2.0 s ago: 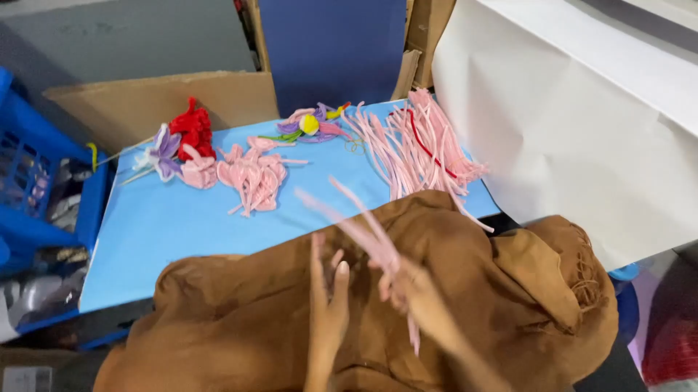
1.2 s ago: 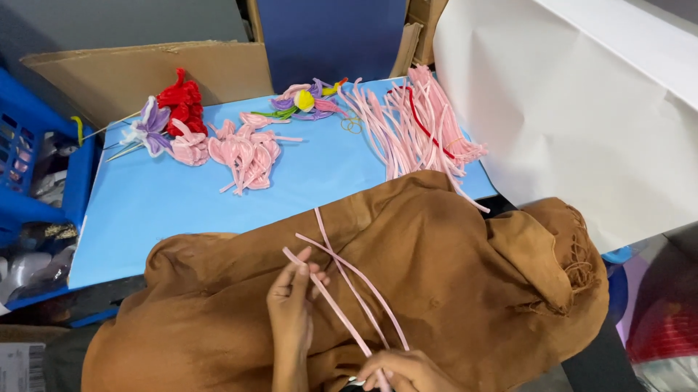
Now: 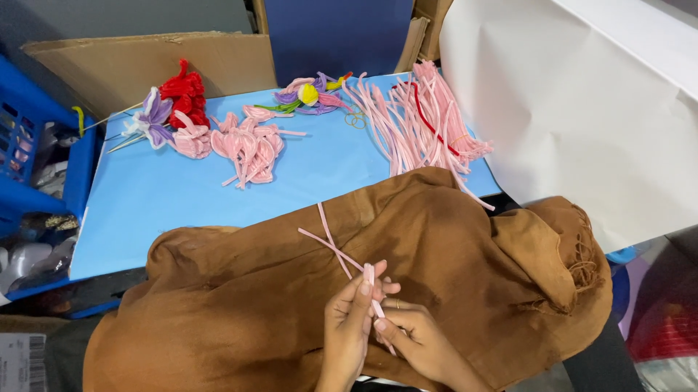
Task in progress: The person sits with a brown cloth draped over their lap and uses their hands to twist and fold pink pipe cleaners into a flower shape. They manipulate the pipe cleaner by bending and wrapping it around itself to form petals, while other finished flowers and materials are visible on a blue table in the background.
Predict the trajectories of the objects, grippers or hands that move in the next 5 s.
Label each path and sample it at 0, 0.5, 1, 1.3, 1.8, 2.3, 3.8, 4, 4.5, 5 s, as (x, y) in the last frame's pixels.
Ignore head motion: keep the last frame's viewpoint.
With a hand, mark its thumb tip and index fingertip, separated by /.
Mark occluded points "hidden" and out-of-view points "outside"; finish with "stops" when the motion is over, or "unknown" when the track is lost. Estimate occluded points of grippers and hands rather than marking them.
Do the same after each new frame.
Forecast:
pink pipe cleaner: (372, 292) (351, 290) (348, 279) (350, 278) (358, 269) (366, 277) (377, 275) (370, 280) (378, 295) (388, 298)
left hand: (366, 281)/(384, 297) (331, 265)/(350, 251) (323, 263)/(345, 253) (324, 258)/(346, 256) (336, 251)/(356, 237) (357, 258)/(356, 236) (376, 276)/(385, 272) (380, 287)/(373, 269) (389, 298)/(384, 297) (393, 305)/(371, 285)
right hand: (377, 321)/(389, 346) (378, 324)/(366, 317) (386, 311)/(389, 306) (389, 305)/(393, 295) (395, 297)/(397, 280) (400, 308)/(382, 301) (398, 278)/(378, 259) (398, 274)/(373, 260) (398, 303)/(396, 309) (389, 319)/(387, 329)

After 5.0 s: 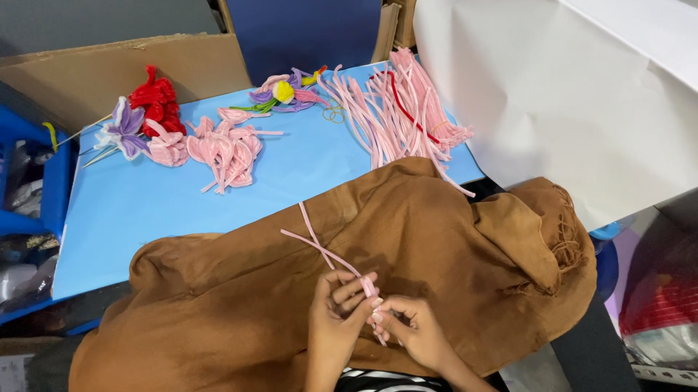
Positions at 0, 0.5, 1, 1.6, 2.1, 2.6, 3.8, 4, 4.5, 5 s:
pink pipe cleaner: (371, 294) (365, 301) (364, 300) (372, 290) (332, 308) (355, 291) (361, 299) (361, 292) (323, 277) (338, 291)
pink pipe cleaner: (354, 270) (354, 270) (354, 270) (354, 270) (358, 274) (357, 292) (370, 311) (371, 318) (344, 305) (362, 316)
left hand: (377, 300)/(353, 281) (365, 290)/(374, 281) (364, 285)/(374, 277) (373, 299)/(385, 291) (340, 312)/(346, 303) (347, 289)/(363, 280) (366, 303)/(379, 296) (367, 304)/(376, 302) (319, 280)/(336, 285) (339, 300)/(353, 308)
right hand: (373, 314)/(372, 325) (368, 316)/(364, 322) (365, 319)/(361, 323) (369, 308)/(362, 316) (378, 316)/(377, 309) (387, 353)/(379, 350) (377, 323)/(372, 323) (373, 321)/(374, 326) (383, 325)/(378, 325) (392, 318)/(399, 312)

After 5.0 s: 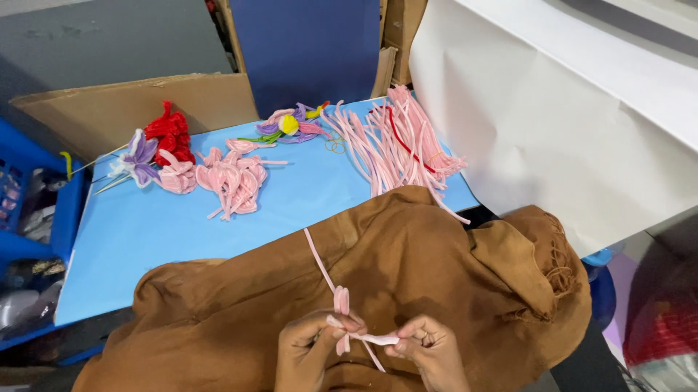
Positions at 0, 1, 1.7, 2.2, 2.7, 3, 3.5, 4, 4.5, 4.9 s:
pink pipe cleaner: (341, 314) (344, 310) (332, 289) (341, 277) (365, 278) (360, 274) (370, 276) (374, 271) (376, 280) (367, 286)
pink pipe cleaner: (365, 336) (360, 343) (354, 321) (365, 313) (380, 309) (378, 307) (381, 290) (385, 289) (379, 295) (375, 301)
left hand: (343, 322)/(356, 331) (348, 320)/(360, 328) (335, 294)/(347, 296) (343, 278)/(354, 281) (369, 271)/(380, 278) (362, 268)/(373, 272) (377, 285)/(386, 279) (380, 292)/(391, 277) (378, 301)/(373, 298) (368, 303)/(358, 306)
right hand: (394, 343)/(401, 338) (376, 380)/(379, 367) (383, 358)/(376, 350) (388, 353)/(400, 333) (384, 321)/(374, 318) (381, 318)/(371, 313) (386, 300)/(384, 308) (383, 294)/(390, 311) (398, 302)/(382, 287) (397, 292)/(389, 295)

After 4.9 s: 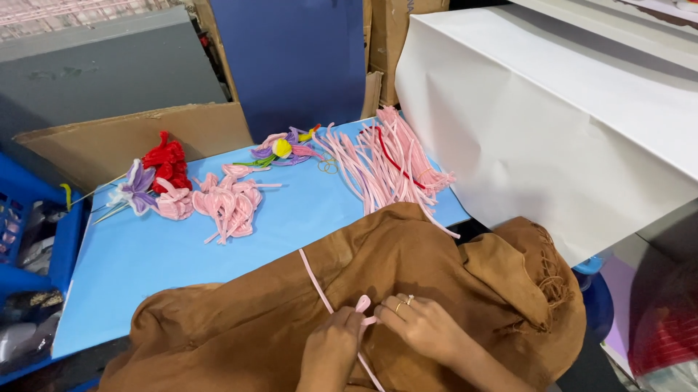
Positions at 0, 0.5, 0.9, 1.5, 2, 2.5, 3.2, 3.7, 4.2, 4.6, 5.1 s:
pink pipe cleaner: (362, 306) (360, 299) (344, 297) (352, 307) (351, 317) (336, 357) (346, 331) (355, 334) (354, 334) (353, 330) (309, 312)
pink pipe cleaner: (370, 321) (368, 317) (369, 311) (364, 309) (362, 320) (342, 358) (352, 330) (360, 333) (360, 334) (360, 329) (317, 311)
pink pipe cleaner: (336, 319) (336, 319) (336, 319) (336, 319) (336, 319) (341, 326) (358, 343) (366, 347) (365, 347) (361, 340) (332, 331)
left hand: (364, 323)/(354, 327) (347, 319)/(356, 307) (352, 319)/(354, 303) (368, 318)/(370, 306) (368, 325)/(374, 314) (343, 346)/(353, 359) (350, 330)/(366, 328) (358, 339)/(375, 334) (355, 340)/(375, 333) (363, 344)/(374, 329) (313, 316)/(333, 319)
right hand: (390, 311)/(382, 314) (382, 318)/(382, 315) (390, 313)/(387, 307) (376, 324)/(372, 329) (376, 337)/(369, 337) (364, 369)/(358, 370) (370, 373)/(363, 376) (365, 349)/(364, 357) (364, 351)/(365, 362) (367, 346)/(365, 356) (370, 362)/(366, 362)

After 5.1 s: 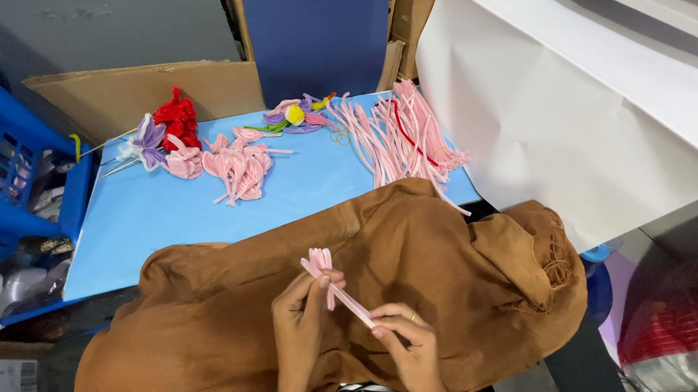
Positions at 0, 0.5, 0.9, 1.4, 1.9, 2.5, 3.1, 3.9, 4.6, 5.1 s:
pink pipe cleaner: (321, 272) (329, 284) (337, 291) (331, 289) (327, 286) (346, 284) (337, 287) (352, 305) (393, 335) (391, 328)
pink pipe cleaner: (328, 272) (338, 284) (348, 291) (341, 289) (337, 286) (353, 284) (346, 287) (357, 305) (398, 335) (395, 328)
pink pipe cleaner: (340, 294) (348, 303) (354, 310) (347, 305) (344, 303) (351, 303) (393, 309) (429, 332) (402, 315) (421, 277)
left hand: (324, 276)/(343, 282) (336, 293)/(353, 297) (344, 303)/(359, 301) (339, 301)/(354, 297) (335, 298)/(351, 295) (346, 292)/(365, 291) (348, 298)/(360, 289) (354, 316)/(367, 313) (396, 347)/(412, 351) (390, 334)/(408, 336)
right hand: (374, 327)/(370, 326) (381, 317)/(391, 310) (383, 314)/(383, 319) (372, 317)/(366, 318) (365, 324)/(366, 311) (360, 330)/(354, 329) (390, 318)/(388, 314) (430, 331)/(423, 336) (403, 320)/(393, 315) (419, 268)/(407, 271)

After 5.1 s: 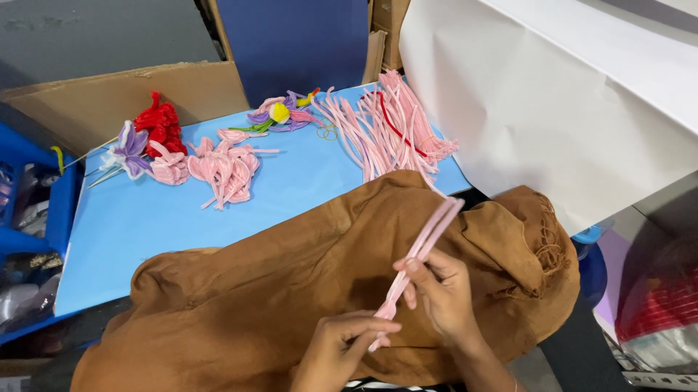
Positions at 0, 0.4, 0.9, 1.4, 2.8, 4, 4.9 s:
pink pipe cleaner: (382, 323) (396, 311) (375, 293) (379, 293) (363, 300) (342, 308) (381, 288)
pink pipe cleaner: (386, 323) (401, 311) (379, 294) (381, 295) (365, 301) (344, 311) (383, 289)
pink pipe cleaner: (410, 270) (430, 273) (425, 285) (424, 278) (380, 265) (383, 277) (412, 266)
left hand: (382, 329)/(400, 330) (386, 324)/(411, 319) (357, 320)/(385, 296) (365, 315)/(387, 293) (363, 307)/(378, 301) (362, 304)/(346, 293) (368, 286)/(376, 290)
right hand: (407, 262)/(395, 265) (428, 268)/(417, 265) (384, 283)/(378, 283) (392, 276)/(383, 288) (361, 283)/(370, 294) (360, 294)/(356, 294) (386, 276)/(385, 291)

